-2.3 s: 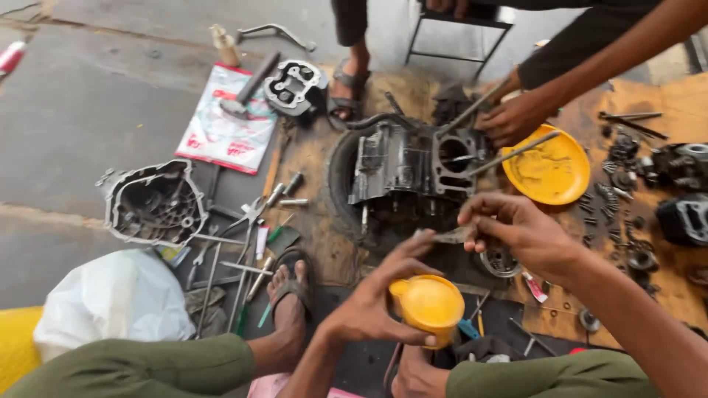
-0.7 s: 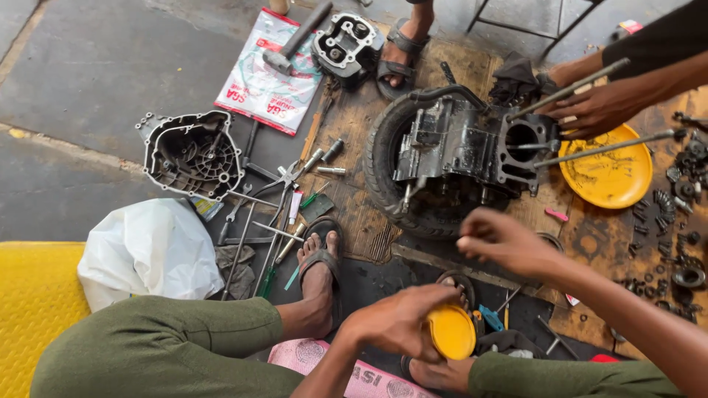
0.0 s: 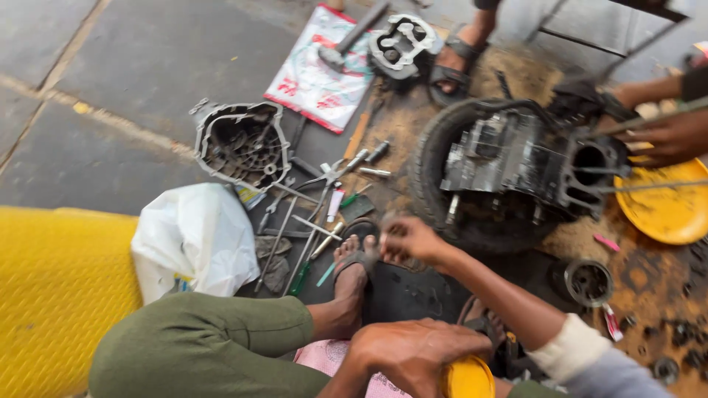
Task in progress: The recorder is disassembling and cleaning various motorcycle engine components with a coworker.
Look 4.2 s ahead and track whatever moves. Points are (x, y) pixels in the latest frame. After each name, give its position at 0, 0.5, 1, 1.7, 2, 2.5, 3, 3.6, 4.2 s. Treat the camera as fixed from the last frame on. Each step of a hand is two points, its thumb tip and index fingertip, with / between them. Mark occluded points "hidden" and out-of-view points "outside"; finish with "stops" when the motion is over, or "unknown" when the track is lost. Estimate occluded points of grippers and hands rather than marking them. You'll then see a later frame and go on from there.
yellow plastic container: (470, 381) hidden hidden (453, 246) (517, 272) (529, 250) (596, 222) (595, 222) (580, 220)
yellow container lid: (470, 379) hidden hidden (461, 233) (522, 263) (520, 241) (562, 204) (583, 195) (518, 146)
clear plastic seal strip: (396, 228) (284, 370) hidden hidden hidden hidden hidden hidden hidden
right hand: (387, 227)/(388, 230) (294, 327)/(275, 321) unknown

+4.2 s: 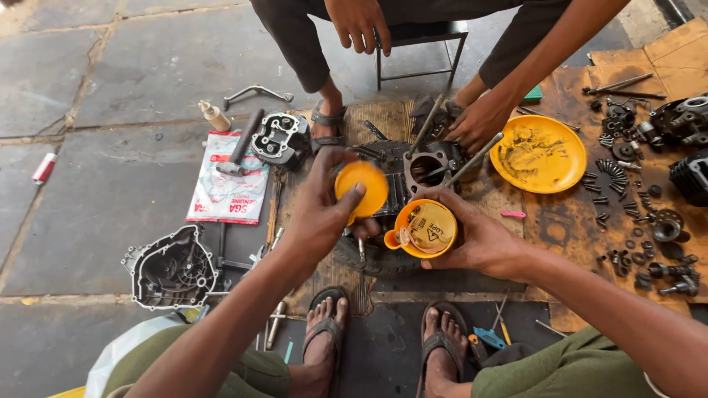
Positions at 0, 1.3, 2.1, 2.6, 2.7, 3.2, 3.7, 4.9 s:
yellow plastic container: (426, 230) (432, 253) (457, 230) (475, 222) (473, 228) (456, 264) (459, 261) (450, 272)
yellow container lid: (361, 188) (403, 315) stops
small clear packet with paper label: (430, 228) (434, 261) (402, 246) (439, 280) stops
gold foil-wrapped part: hidden hidden (458, 225) (480, 216) (476, 221) (457, 256) (461, 253) (356, 257)
small plastic-wrapped pin: (403, 237) hidden hidden (448, 228) (447, 234) (404, 249) (358, 265) hidden
left hand: (365, 190)/(366, 169) (392, 275)/(414, 257) (375, 214)/(379, 215) (407, 250)/(401, 242) (402, 246)/(399, 237) (410, 290)/(436, 269) (357, 234)/(353, 231) (362, 258)/(366, 250)
right hand: (425, 268)/(412, 200) (438, 286)/(417, 221) (458, 271)/(440, 201) (473, 260)/(462, 193) (470, 265)/(456, 199) (463, 299)/(432, 236) (463, 294)/(434, 232) (446, 297)/(431, 245)

